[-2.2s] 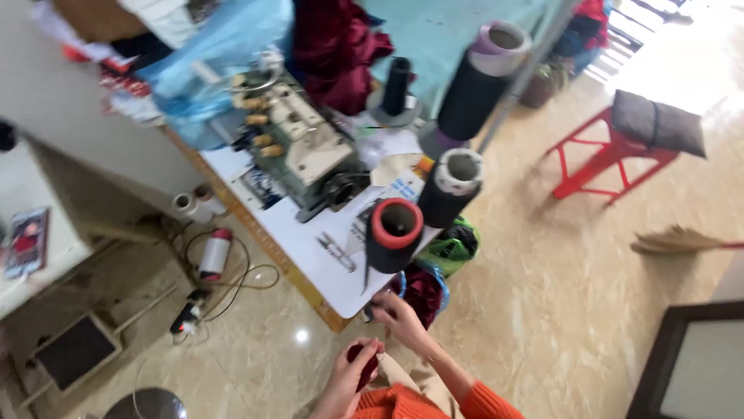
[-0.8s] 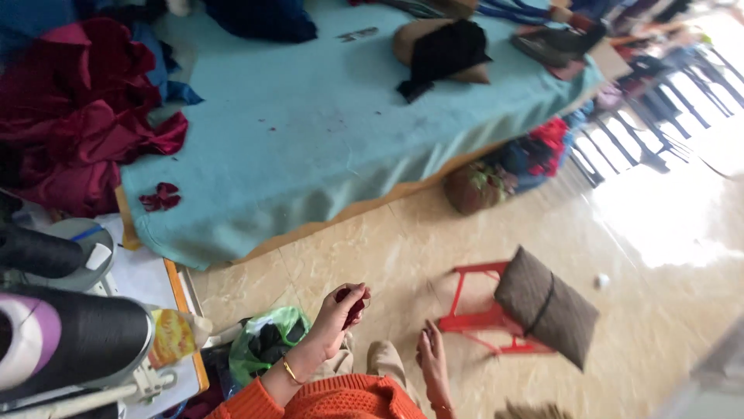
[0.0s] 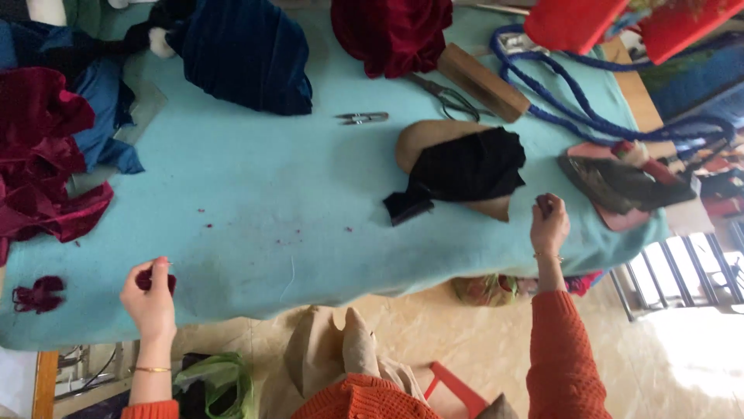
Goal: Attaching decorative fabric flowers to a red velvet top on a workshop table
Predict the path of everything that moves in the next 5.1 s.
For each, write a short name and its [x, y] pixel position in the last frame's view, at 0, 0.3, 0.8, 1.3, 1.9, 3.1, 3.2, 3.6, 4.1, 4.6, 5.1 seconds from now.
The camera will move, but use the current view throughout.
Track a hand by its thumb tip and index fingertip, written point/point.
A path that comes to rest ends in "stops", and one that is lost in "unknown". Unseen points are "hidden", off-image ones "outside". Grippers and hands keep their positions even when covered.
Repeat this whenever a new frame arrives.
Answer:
larger red velvet flower: [157, 282] [124, 246] [150, 239] [332, 186] [400, 168] [502, 139] stops
smaller red velvet flower: hidden hidden hidden hidden hidden [377, 125] [377, 125] [377, 125] [377, 125] [374, 139] [433, 164]
small dark red thread spool: [544, 206] [563, 188] stops
brown pressing pad with black cloth: [459, 166] [459, 166] [454, 161] [528, 91] [545, 93] stops
left hand: [162, 260]/[164, 264] [125, 232]/[127, 237] [149, 222]/[149, 224] [340, 155]/[338, 156] [395, 133]/[394, 137] [427, 151]/[428, 150] [425, 160]/[425, 163] [439, 164]/[438, 168] [421, 182]/[421, 185] [375, 144]/[368, 140] [431, 169]/[428, 163]
right hand: [537, 206]/[547, 194] [520, 188]/[530, 180] [484, 168]/[472, 172] [570, 101]/[552, 114] [439, 155]/[439, 147] [419, 141]/[419, 137] [421, 146]/[422, 143] [444, 152]/[443, 158] [539, 184]/[542, 172] [530, 174]/[536, 167] [468, 157]/[463, 155]

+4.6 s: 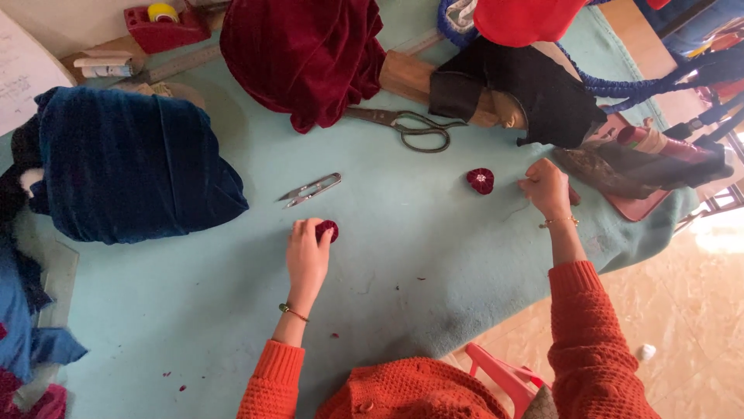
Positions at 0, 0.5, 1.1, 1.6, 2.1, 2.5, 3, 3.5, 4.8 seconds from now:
red velvet top: [302, 58] [302, 58] [302, 58] [302, 58] [302, 58] [302, 58] [302, 58] [305, 45] [366, 323]
smaller red velvet flower: [327, 232] [405, 239] [482, 152] [464, 148] stops
metal thread snips: [310, 190] [310, 190] [310, 190] [310, 190] [310, 190] [310, 190] [310, 190] [280, 158] [270, 180]
left hand: [330, 232]/[321, 227] [405, 243]/[399, 235] [330, 251]/[318, 229] [304, 249]/[290, 226] [305, 248]/[291, 225] [305, 246]/[291, 224] [313, 229]/[312, 205] [277, 181]/[250, 161] [249, 363]/[291, 342]
right hand: [521, 186]/[528, 175] [443, 221]/[437, 213] [479, 158]/[482, 145] [676, 169]/[700, 201] [703, 163]/[713, 178] [696, 172]/[718, 193] [344, 68]/[370, 53] [329, 80]/[338, 39] [443, 378]/[466, 325]

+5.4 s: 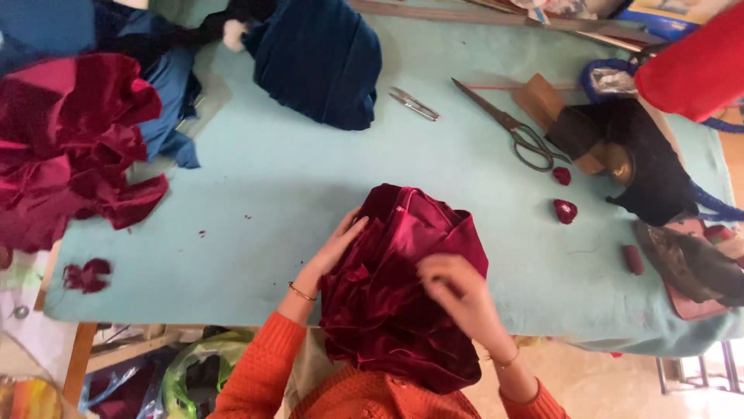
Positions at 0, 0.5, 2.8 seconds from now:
red velvet top: [403, 285] [415, 300] outside
left hand: [367, 219]/[367, 204] [378, 269]/[356, 229] outside
right hand: [423, 286]/[419, 278] [388, 248]/[387, 234] unknown

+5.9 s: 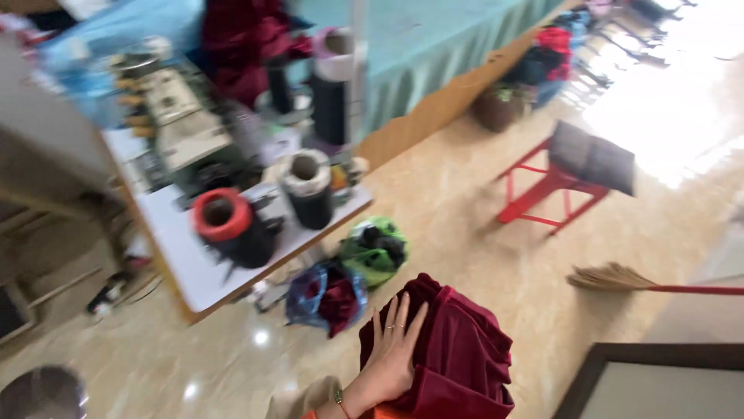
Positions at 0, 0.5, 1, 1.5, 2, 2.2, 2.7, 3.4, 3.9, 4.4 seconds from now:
red velvet top: [444, 349] [553, 286] [575, 161] [531, 63] outside outside outside outside outside outside
left hand: [424, 363]/[426, 304] [587, 289]/[611, 278] [561, 126]/[540, 110] [500, 48]/[492, 38] outside outside outside outside outside outside

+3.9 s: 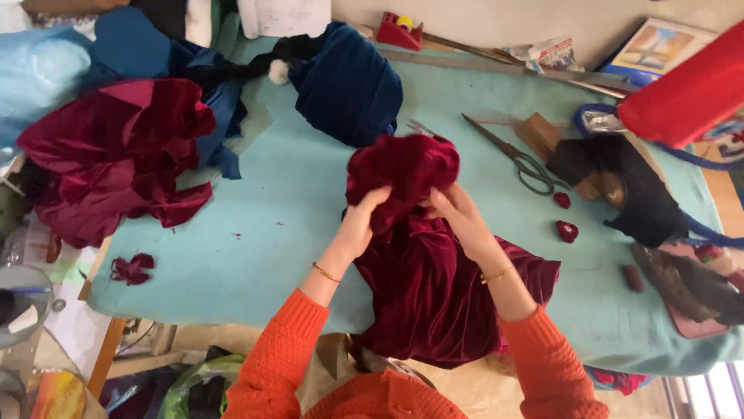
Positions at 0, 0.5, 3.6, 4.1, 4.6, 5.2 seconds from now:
red velvet top: [436, 256] [437, 256] [582, 268] [581, 160] [472, 246] [431, 252]
left hand: [401, 193]/[389, 184] [399, 196]/[399, 173] [402, 149]/[381, 161] [482, 63]/[451, 72] [406, 227]/[390, 238] [387, 172]/[379, 164]
right hand: [434, 190]/[431, 179] [426, 216]/[439, 194] unknown

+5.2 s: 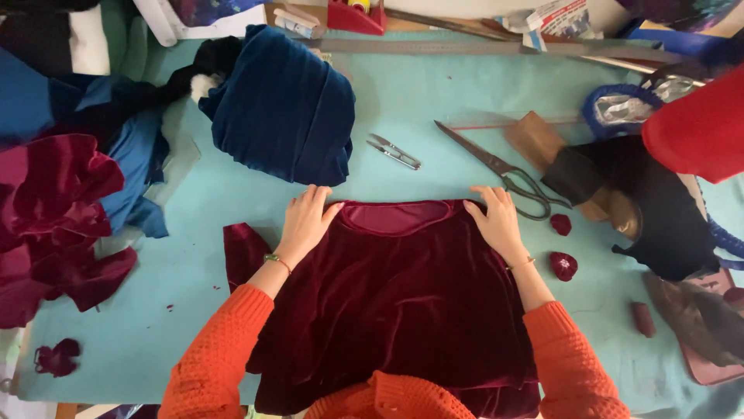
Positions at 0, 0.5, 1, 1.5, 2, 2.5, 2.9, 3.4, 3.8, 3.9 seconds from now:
red velvet top: [395, 303] [395, 297] [396, 296] [388, 292] [387, 293] [377, 299] [377, 297] [384, 297] stops
dark blue velvet bundle: [282, 107] [282, 107] [277, 99] [256, 93] stops
left hand: [341, 208]/[330, 198] [354, 196]/[341, 198] [325, 161]/[323, 146] [304, 192]/[286, 168] [271, 283]/[264, 279] [247, 242]/[237, 232] [351, 262]/[347, 223] [373, 278]/[364, 218] [409, 318]/[405, 265] [410, 326]/[407, 268]
right hand: [464, 206]/[470, 191] [441, 196]/[445, 194] [437, 203]/[444, 203] [436, 206]/[443, 200] [349, 212]/[358, 212] [348, 195]/[360, 187] [433, 193]/[433, 183] [455, 199]/[465, 192] [448, 280]/[454, 245] [474, 304]/[494, 269]

